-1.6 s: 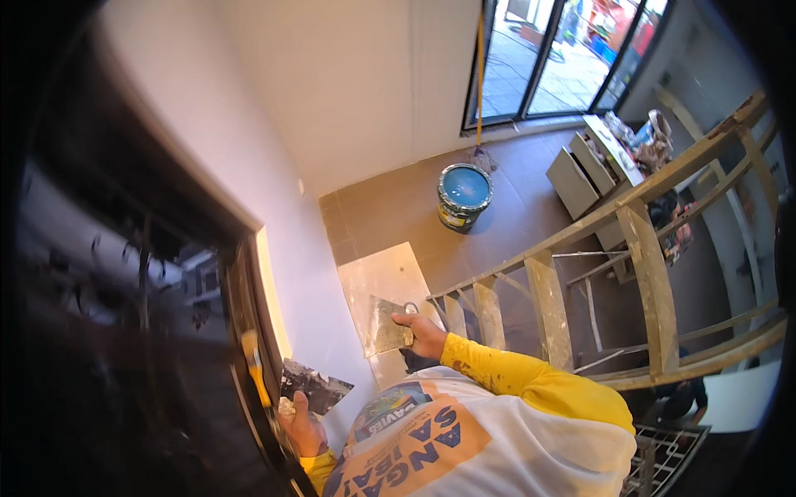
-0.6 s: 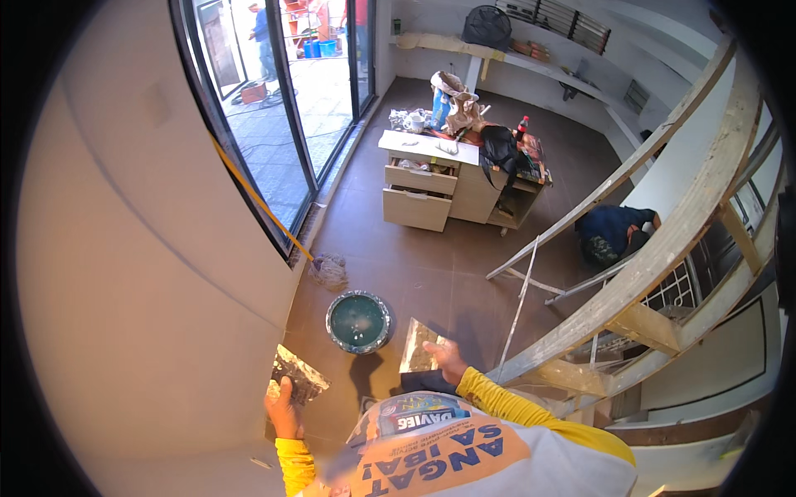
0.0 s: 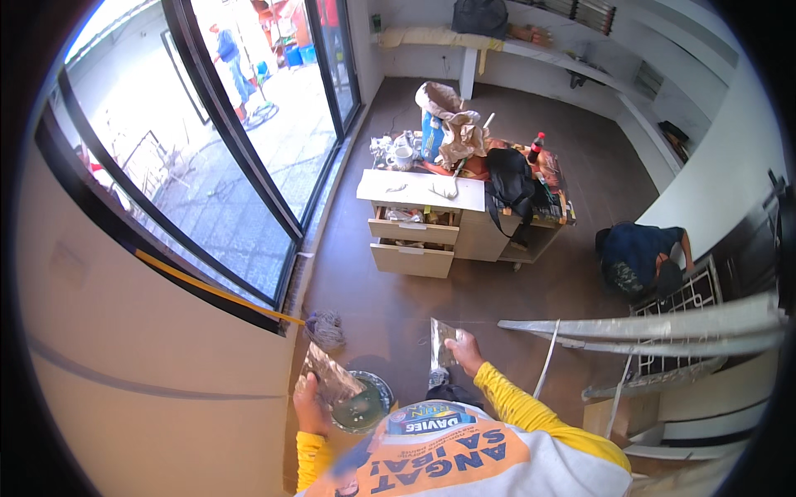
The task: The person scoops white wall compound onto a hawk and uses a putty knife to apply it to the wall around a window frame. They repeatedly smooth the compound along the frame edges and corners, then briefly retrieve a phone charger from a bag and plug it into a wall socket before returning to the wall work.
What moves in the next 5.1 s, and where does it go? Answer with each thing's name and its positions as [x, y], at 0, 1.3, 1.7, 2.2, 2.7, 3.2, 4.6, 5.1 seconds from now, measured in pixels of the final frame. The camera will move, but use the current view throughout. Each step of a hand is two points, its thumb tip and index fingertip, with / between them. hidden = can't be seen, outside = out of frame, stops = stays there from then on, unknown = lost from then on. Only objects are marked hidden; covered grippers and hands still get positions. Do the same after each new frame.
wide metal putty blade: [330, 375] [333, 240] [344, 237] [335, 242] [340, 237] [344, 230] [323, 232] [344, 476]
metal putty scraper blade: [443, 344] [415, 186] [411, 183] [408, 184] [407, 185] [411, 192] [347, 189] [313, 377]
left hand: [310, 372]/[310, 362] [316, 236]/[315, 241] [325, 230]/[325, 238] [316, 236]/[316, 242] [322, 231]/[322, 238] [328, 226]/[328, 231] [310, 239]/[310, 234] [354, 486]/[339, 483]
right hand: [446, 338]/[446, 335] [417, 193]/[410, 196] [411, 190]/[407, 193] [408, 191]/[405, 195] [406, 192]/[405, 196] [413, 195]/[412, 199] [352, 185]/[345, 188] [300, 364]/[300, 370]

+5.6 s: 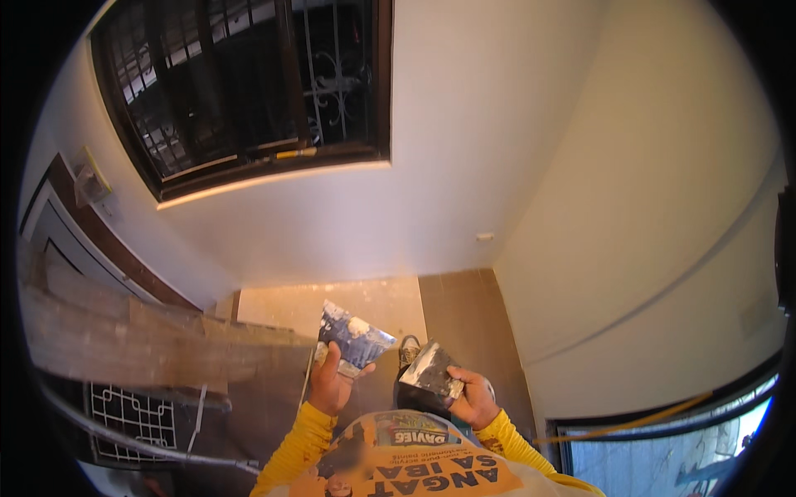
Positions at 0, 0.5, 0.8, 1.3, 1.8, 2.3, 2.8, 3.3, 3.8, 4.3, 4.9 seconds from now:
wide metal putty blade: [351, 338] [367, 298] [363, 330] [323, 306] [267, 263] [250, 251] [232, 227] [201, 207] [205, 214] [235, 221] [267, 215]
metal putty scraper blade: [433, 374] [425, 331] [411, 349] [382, 357] [207, 334] [364, 358] [320, 350] [444, 158] [466, 168] [415, 169] [347, 245]
left hand: [333, 343]/[348, 330] [360, 322]/[366, 295] [356, 347]/[362, 324] [296, 322]/[311, 317] [246, 263]/[289, 264] [222, 243]/[254, 221] [210, 225]/[235, 207] [190, 238]/[184, 191] [198, 229]/[199, 199] [215, 206]/[239, 194] [255, 203]/[279, 195]
right hand: [454, 371]/[437, 364] [449, 331]/[441, 331] [427, 344]/[421, 347] [382, 369]/[393, 349] [214, 414]/[173, 359] [360, 427]/[340, 373] [329, 414]/[286, 358] [394, 236]/[404, 147] [420, 238]/[424, 168] [383, 232]/[377, 165] [338, 267]/[343, 227]

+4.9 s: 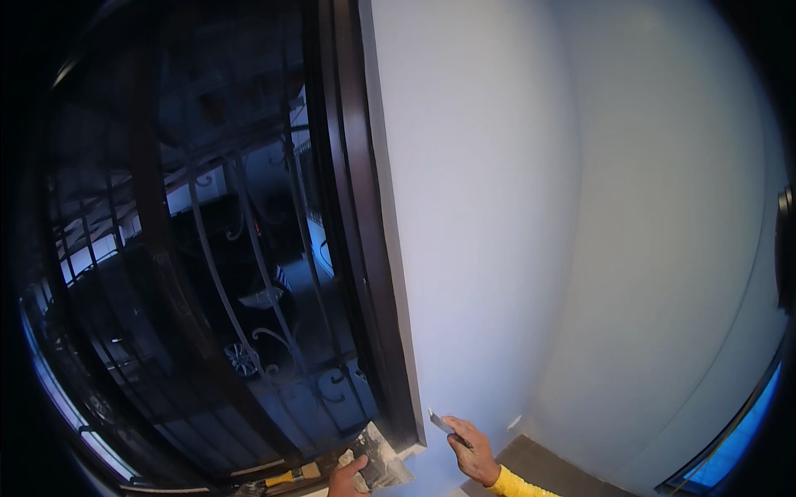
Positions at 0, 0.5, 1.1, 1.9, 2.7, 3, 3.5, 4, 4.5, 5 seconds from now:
wide metal putty blade: [377, 457] [383, 460] [361, 473] [368, 466] [405, 438] [397, 442] [317, 451] [311, 441] [315, 434] [316, 434]
metal putty scraper blade: [446, 427] [479, 344] [443, 94] [439, 176] [476, 406] [504, 250] outside outside outside outside
left hand: [366, 455]/[373, 444] [373, 456]/[382, 445] [348, 474]/[351, 460] [360, 468]/[361, 453] [400, 443]/[408, 433] [390, 449]/[394, 436] [315, 466]/[319, 457] [312, 456]/[315, 447] [315, 448]/[313, 435] [318, 446]/[315, 435]
right hand: [448, 440]/[442, 421] [487, 361]/[485, 337] [443, 132]/[418, 98] [455, 201]/[427, 184] [482, 412]/[474, 389] [517, 275]/[515, 250] outside outside outside [437, 2]/outside

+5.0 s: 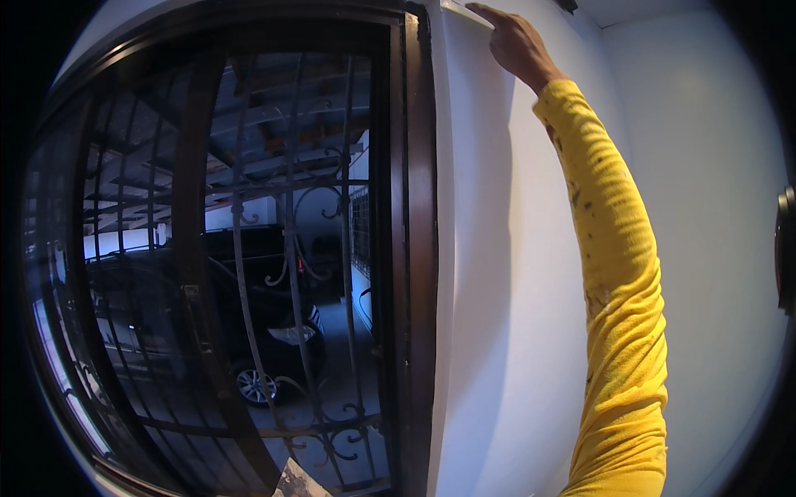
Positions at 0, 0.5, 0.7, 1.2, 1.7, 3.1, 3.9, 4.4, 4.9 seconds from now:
wide metal putty blade: [298, 482] [300, 481] [304, 478] [307, 479] [313, 481] [316, 484] [308, 480] [286, 485] [300, 475]
metal putty scraper blade: [466, 14] [469, 19] [453, 14] [467, 8] [441, 4] [445, 2] [454, 24] [462, 74] [469, 140]
left hand: [296, 494]/[298, 482] [298, 495]/[298, 483] [301, 490]/[304, 476] [303, 492]/[306, 478] [306, 492]/[308, 476] [309, 496]/[314, 483] [304, 493]/[307, 480] outside/[289, 489] [293, 481]/[293, 463]
right hand: [496, 34]/[470, 8] [503, 36]/[475, 9] [472, 33]/[445, 6] [496, 24]/[471, 13] [465, 7]/[457, 10] [463, 9]/[460, 13] [475, 26]/[457, 29] [468, 14]/[447, 9] [503, 150]/[486, 138]

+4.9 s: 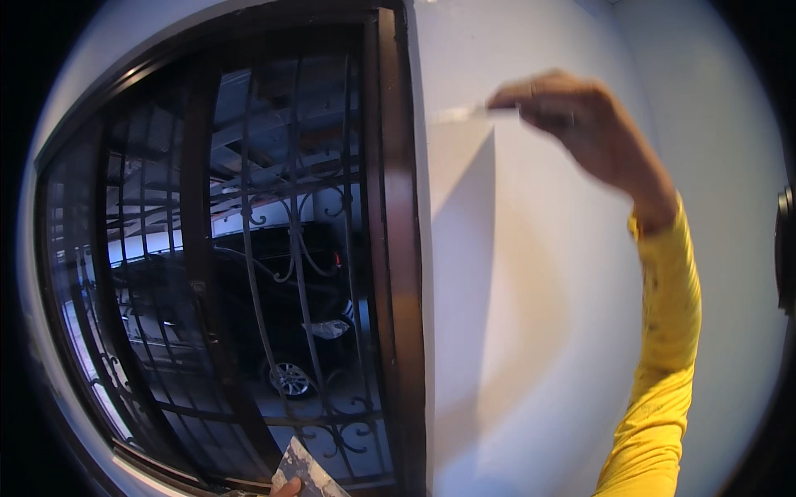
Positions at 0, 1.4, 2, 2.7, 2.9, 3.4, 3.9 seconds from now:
wide metal putty blade: [305, 472] [257, 370] [255, 375] [316, 321] [312, 315] [304, 310] [278, 341]
metal putty scraper blade: [475, 112] [390, 2] [438, 176] [424, 276] [406, 278] [406, 289] [430, 37]
left hand: [296, 478]/[300, 459] [243, 374]/[250, 350] [230, 372]/[244, 355] [297, 320]/[312, 299] [294, 309]/[315, 291] [289, 314]/[302, 295] [263, 343]/[270, 323]
right hand: [519, 121]/[496, 107] [380, 49]/[380, 35] [400, 265]/[398, 235] [455, 303]/[412, 290] [444, 315]/[391, 304] [440, 309]/[393, 302] [427, 63]/[414, 54]

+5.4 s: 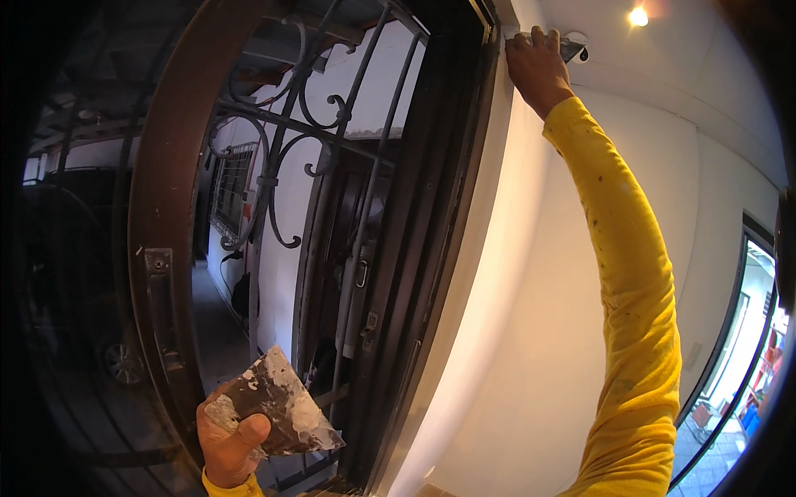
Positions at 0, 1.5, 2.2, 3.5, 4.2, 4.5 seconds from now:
left hand: [260, 419]/[257, 375] [261, 420]/[265, 376] [260, 420]/[260, 378] [267, 423]/[263, 383] [272, 426]/[265, 385] [273, 428]/[266, 385]
right hand: [518, 58]/[518, 43] [515, 57]/[513, 36] [517, 54]/[512, 36] [533, 66]/[521, 44] [529, 59]/[519, 45] [527, 68]/[515, 54]

